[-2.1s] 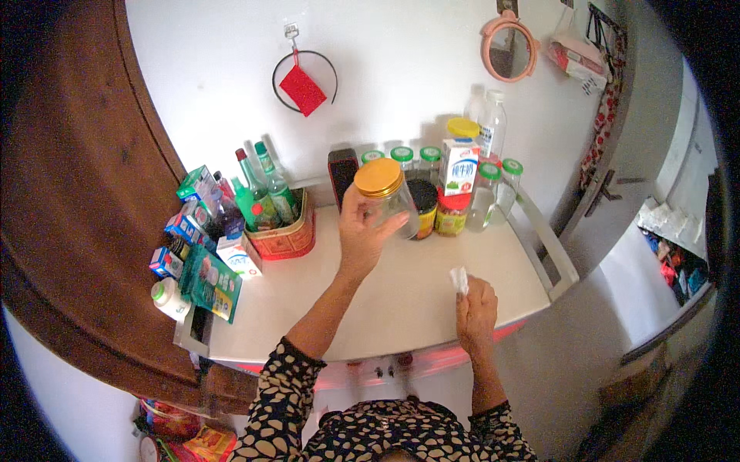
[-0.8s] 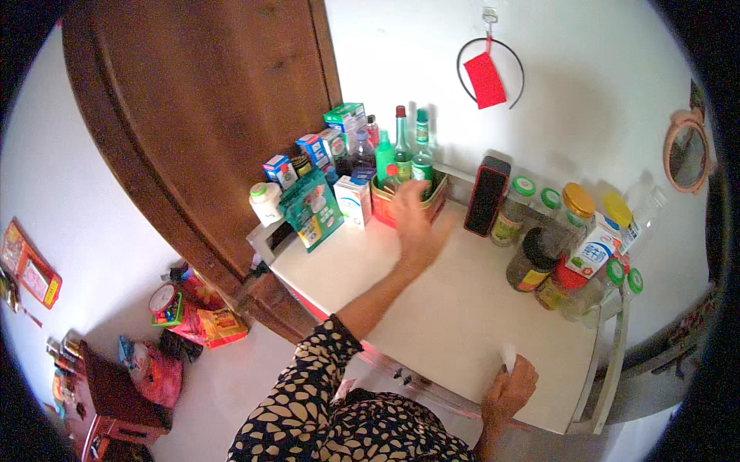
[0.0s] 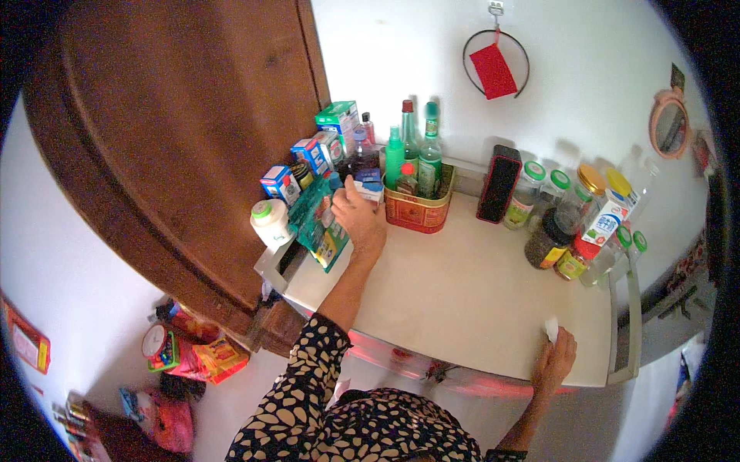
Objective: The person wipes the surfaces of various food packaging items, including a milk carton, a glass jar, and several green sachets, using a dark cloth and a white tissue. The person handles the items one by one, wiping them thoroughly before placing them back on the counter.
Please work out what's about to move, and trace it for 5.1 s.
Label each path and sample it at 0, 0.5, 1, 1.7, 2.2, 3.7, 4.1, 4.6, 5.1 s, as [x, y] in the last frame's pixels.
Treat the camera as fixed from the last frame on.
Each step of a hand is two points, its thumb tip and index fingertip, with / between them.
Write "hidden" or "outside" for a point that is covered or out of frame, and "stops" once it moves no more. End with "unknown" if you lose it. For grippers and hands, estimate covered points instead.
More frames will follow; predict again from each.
white and blue milk carton: [369, 194] [456, 291] [454, 312] [450, 311] [434, 297] [349, 323] [330, 323] [335, 311] [334, 318]
white tissue: [552, 329] [563, 321] [461, 291] [453, 289] [442, 282] [391, 345] [373, 352] [368, 352] [362, 354]
left hand: [380, 202]/[347, 175] [459, 317]/[433, 262] [469, 332]/[461, 288] [467, 324]/[451, 288] [437, 306]/[421, 269] [303, 315]/[349, 285] [286, 320]/[329, 292] [292, 309]/[331, 279] [306, 318]/[332, 286]
right hand: [552, 347]/[560, 328] [563, 335]/[571, 318] [468, 312]/[463, 293] [468, 306]/[465, 287] [451, 310]/[457, 275] [409, 365]/[394, 338] [402, 365]/[378, 341] [379, 358]/[371, 350] [375, 365]/[368, 356]

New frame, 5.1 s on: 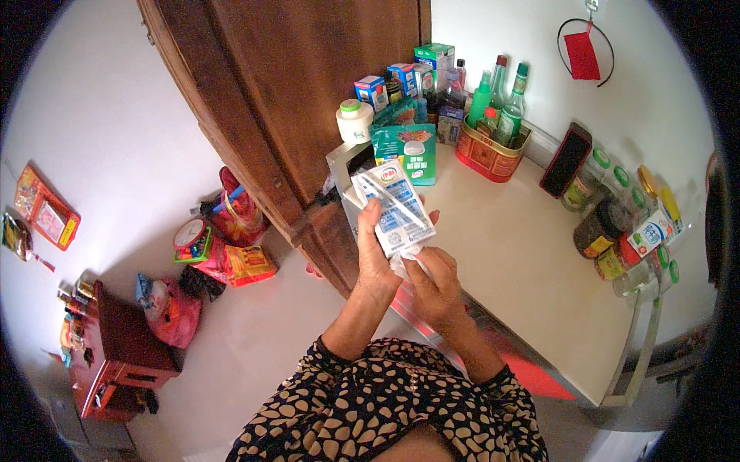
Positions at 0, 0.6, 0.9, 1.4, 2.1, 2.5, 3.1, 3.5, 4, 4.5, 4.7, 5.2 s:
white and blue milk carton: [393, 208] [403, 241] [387, 229] [415, 235] [392, 222] [384, 214] [388, 205] [395, 230] [406, 239] [402, 256] [405, 255] [404, 243]
white tissue: [404, 261] [404, 229] [385, 217] [425, 181] [387, 209] [434, 217] [418, 232] [429, 226] [431, 225] [399, 231] [405, 222] [389, 317]
left hand: [365, 202]/[396, 186] [377, 224]/[404, 216] [353, 217]/[390, 205] [380, 218]/[418, 212] [368, 215]/[398, 207] [340, 205]/[392, 190] [343, 203]/[392, 181] [369, 229]/[406, 191] [424, 275]/[410, 211] [423, 274]/[412, 218] [422, 275]/[408, 218] [423, 269]/[399, 211]
right hand: [411, 279]/[410, 263] [427, 255]/[414, 225] [414, 262]/[401, 235] [436, 234]/[432, 201] [408, 250]/[398, 223] [432, 250]/[434, 221] [411, 272]/[411, 247] [446, 265]/[436, 237] [449, 265]/[441, 235] [435, 262]/[422, 233] [430, 262]/[417, 224] [423, 320]/[406, 307]

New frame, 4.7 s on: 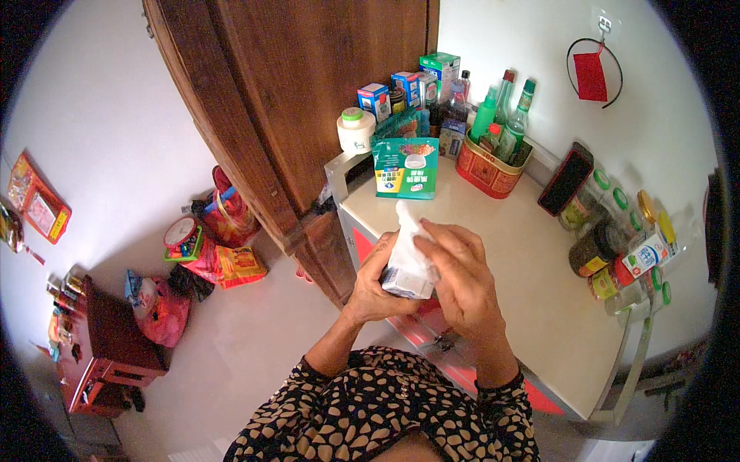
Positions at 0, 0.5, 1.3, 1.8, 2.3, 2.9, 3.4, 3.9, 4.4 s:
white and blue milk carton: [406, 273] [403, 260] [430, 244] [445, 250] [449, 253] [444, 223] [456, 227] [481, 237] [546, 279]
white tissue: [409, 243] [390, 338] [413, 277] [462, 231] [480, 223] [434, 234] [485, 262] [474, 291] [540, 322]
left hand: [421, 294]/[411, 236] [422, 287]/[402, 228] [430, 267]/[409, 216] [446, 256]/[457, 232] [451, 238]/[458, 232] [426, 221]/[439, 219] [450, 230]/[443, 208] [481, 244]/[466, 208] [534, 276]/[535, 251]
right hand: [432, 284]/[422, 246] [423, 341]/[408, 329] [429, 301]/[424, 291] [467, 265]/[476, 238] [484, 254]/[490, 230] [431, 278]/[434, 253] [480, 274]/[481, 254] [469, 303]/[467, 289] [517, 339]/[521, 327]

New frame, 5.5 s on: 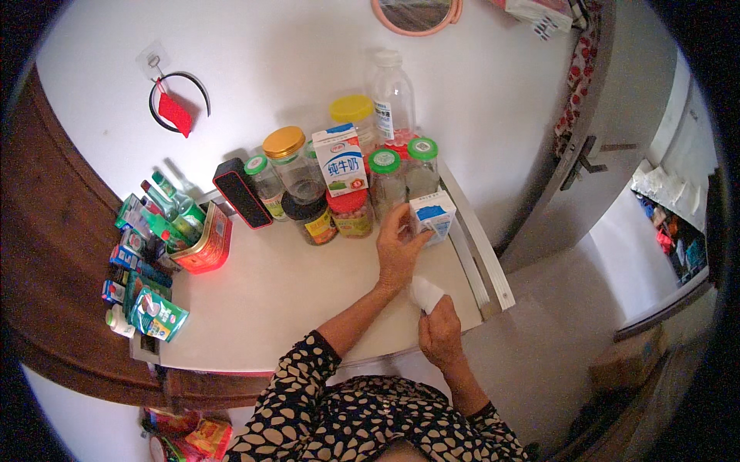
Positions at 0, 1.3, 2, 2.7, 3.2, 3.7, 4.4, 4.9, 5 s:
green sachet: [158, 315] [158, 315] [166, 315] [233, 307] [221, 323] stops
white tissue: [424, 293] [441, 279] [399, 290] [208, 324] [194, 319] [219, 344] [214, 325] [199, 335] [211, 343]
left hand: [430, 233]/[410, 205] [211, 308]/[186, 312] [179, 330]/[168, 325] [211, 323]/[231, 310] [198, 345]/[212, 319] [203, 328]/[221, 321] [204, 327]/[224, 316] [193, 337]/[213, 321] [198, 332]/[218, 323]
right hand: [426, 318]/[425, 303] [442, 304]/[451, 284] [407, 314]/[405, 295] [223, 348]/[211, 331] [209, 345]/[200, 328] [237, 366]/[224, 347] [231, 348]/[220, 329] [214, 360]/[203, 343] [227, 367]/[215, 351]

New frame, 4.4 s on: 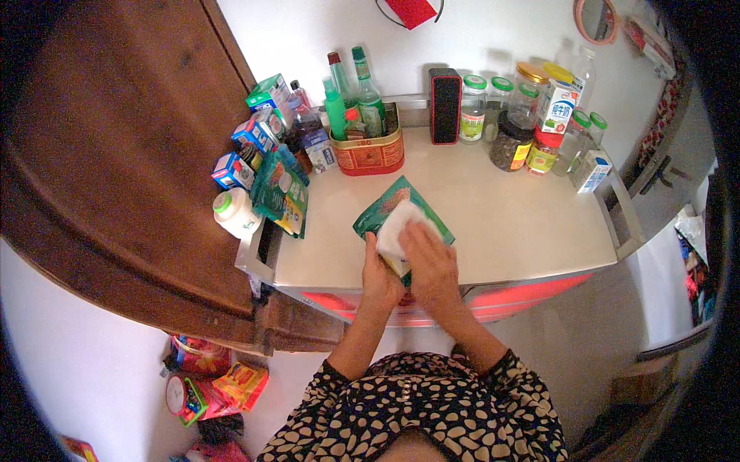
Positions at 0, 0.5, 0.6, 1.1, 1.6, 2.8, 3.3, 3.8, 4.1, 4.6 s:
green sachet: [402, 229] [406, 227] [404, 227] [402, 227] [411, 226] [436, 219] [405, 242] [409, 230] [390, 239] [395, 228]
white tissue: [399, 229] [371, 240] [385, 252] [398, 251] [375, 217] [477, 228] [408, 233] [372, 228] [401, 218] [383, 239]
left hand: [366, 235]/[399, 224] [344, 247]/[385, 228] [355, 241]/[395, 230] [366, 234]/[399, 225] [355, 238]/[386, 222] [410, 238]/[388, 213] [381, 242]/[406, 225] [389, 237]/[378, 226] [364, 240]/[390, 218] [353, 237]/[384, 219]
right hand: [413, 259]/[408, 234] [382, 275]/[376, 251] [399, 284]/[392, 261] [408, 284]/[400, 260] [380, 253]/[376, 231] [460, 252]/[466, 239] [427, 253]/[416, 225] [387, 253]/[373, 231] [417, 234]/[414, 211] [400, 257]/[392, 231]

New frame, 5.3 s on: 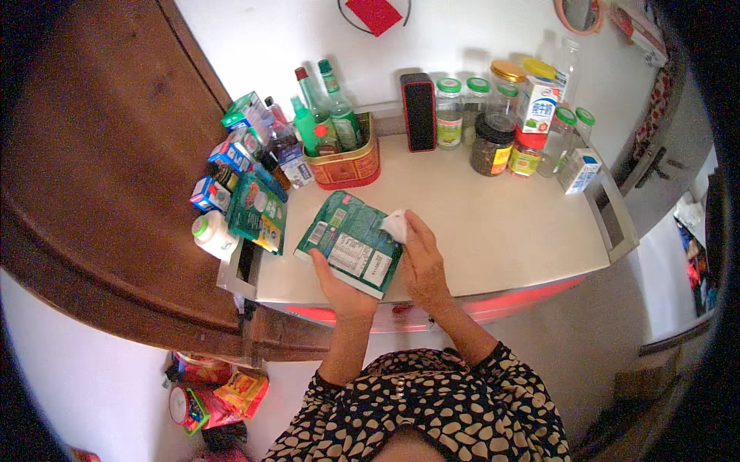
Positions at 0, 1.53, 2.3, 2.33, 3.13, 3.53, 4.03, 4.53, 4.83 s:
green sachet: [351, 244] [349, 251] [366, 245] [368, 245] [341, 244] [352, 242] [403, 227] [562, 184] [583, 183]
white tissue: [395, 225] [376, 256] [453, 217] [441, 220] [366, 233] [333, 288] [423, 266] [557, 255] [551, 253]
left hand: [310, 248]/[340, 217] [324, 254]/[357, 238] [343, 253]/[352, 242] [342, 253]/[354, 242] [301, 259]/[330, 237] [311, 263]/[340, 248] [353, 239]/[384, 220] [544, 169]/[542, 160] [573, 169]/[571, 161]
right hand: [405, 249]/[401, 224] [382, 296]/[373, 268] [442, 244]/[441, 235] [434, 247]/[433, 236] [380, 256]/[371, 233] [355, 306]/[342, 285] [443, 286]/[432, 269] [559, 279]/[559, 263] [555, 281]/[557, 266]

